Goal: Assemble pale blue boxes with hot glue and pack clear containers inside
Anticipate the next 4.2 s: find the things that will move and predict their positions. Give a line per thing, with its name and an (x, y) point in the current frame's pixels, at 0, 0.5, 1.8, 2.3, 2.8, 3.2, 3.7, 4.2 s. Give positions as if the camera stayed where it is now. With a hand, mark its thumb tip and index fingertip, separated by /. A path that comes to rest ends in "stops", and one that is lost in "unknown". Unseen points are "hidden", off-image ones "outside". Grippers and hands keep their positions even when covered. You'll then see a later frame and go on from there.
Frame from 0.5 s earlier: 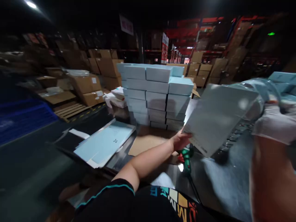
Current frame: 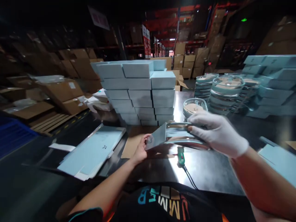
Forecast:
pale blue box: (160, 137) (154, 147) (151, 148) (153, 148) (151, 151) (156, 151) (155, 151) (153, 151)
green hot glue gun: (181, 157) hidden hidden hidden (180, 147) (178, 145) (174, 143) (170, 139)
clear glass container: (187, 136) (154, 140) hidden hidden hidden hidden hidden hidden
left hand: (157, 153)/(150, 135) (147, 158)/(140, 142) (145, 151)/(139, 141) (153, 153)/(147, 143) (144, 151)/(140, 141) (149, 156)/(146, 144) (146, 157)/(142, 145) (148, 161)/(156, 153)
right hand: (188, 126)/(188, 126) (162, 150)/(164, 134) unknown

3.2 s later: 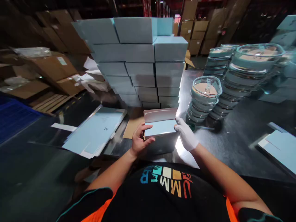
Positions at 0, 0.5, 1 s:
green hot glue gun: (184, 129) (181, 126) (177, 123)
left hand: (153, 139)/(150, 127) (151, 140)/(146, 128) (152, 144)/(161, 137)
right hand: (172, 125)/(170, 118) (169, 137)/(168, 129) (168, 138)/(161, 135)

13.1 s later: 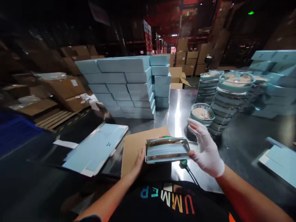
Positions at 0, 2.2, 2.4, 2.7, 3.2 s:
pale blue box: hidden (159, 138) (161, 141) (162, 143) (162, 144)
green hot glue gun: (182, 160) (218, 139) (214, 138) (208, 136) (199, 134)

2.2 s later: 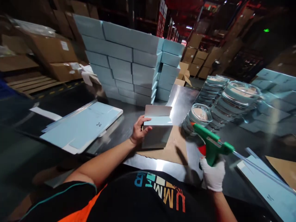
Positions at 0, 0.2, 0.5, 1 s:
pale blue box: (156, 129) (159, 132) (159, 135) (159, 136)
green hot glue gun: (211, 142) (208, 140) (203, 138) (195, 134)
left hand: (150, 128)/(149, 121) (154, 128)/(151, 122) (159, 135)/(155, 128) (155, 134)/(151, 126)

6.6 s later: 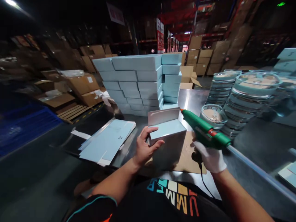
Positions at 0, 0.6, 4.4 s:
pale blue box: (167, 142) (175, 147) (159, 149)
left hand: (163, 140)/(157, 130) (166, 142)/(162, 130) (155, 163)/(147, 144)

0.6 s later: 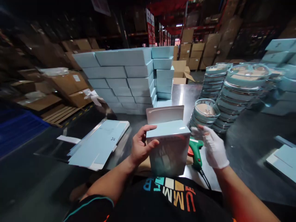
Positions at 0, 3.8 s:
pale blue box: (168, 146) (154, 147)
left hand: (159, 141)/(155, 128) (150, 162)/(141, 143)

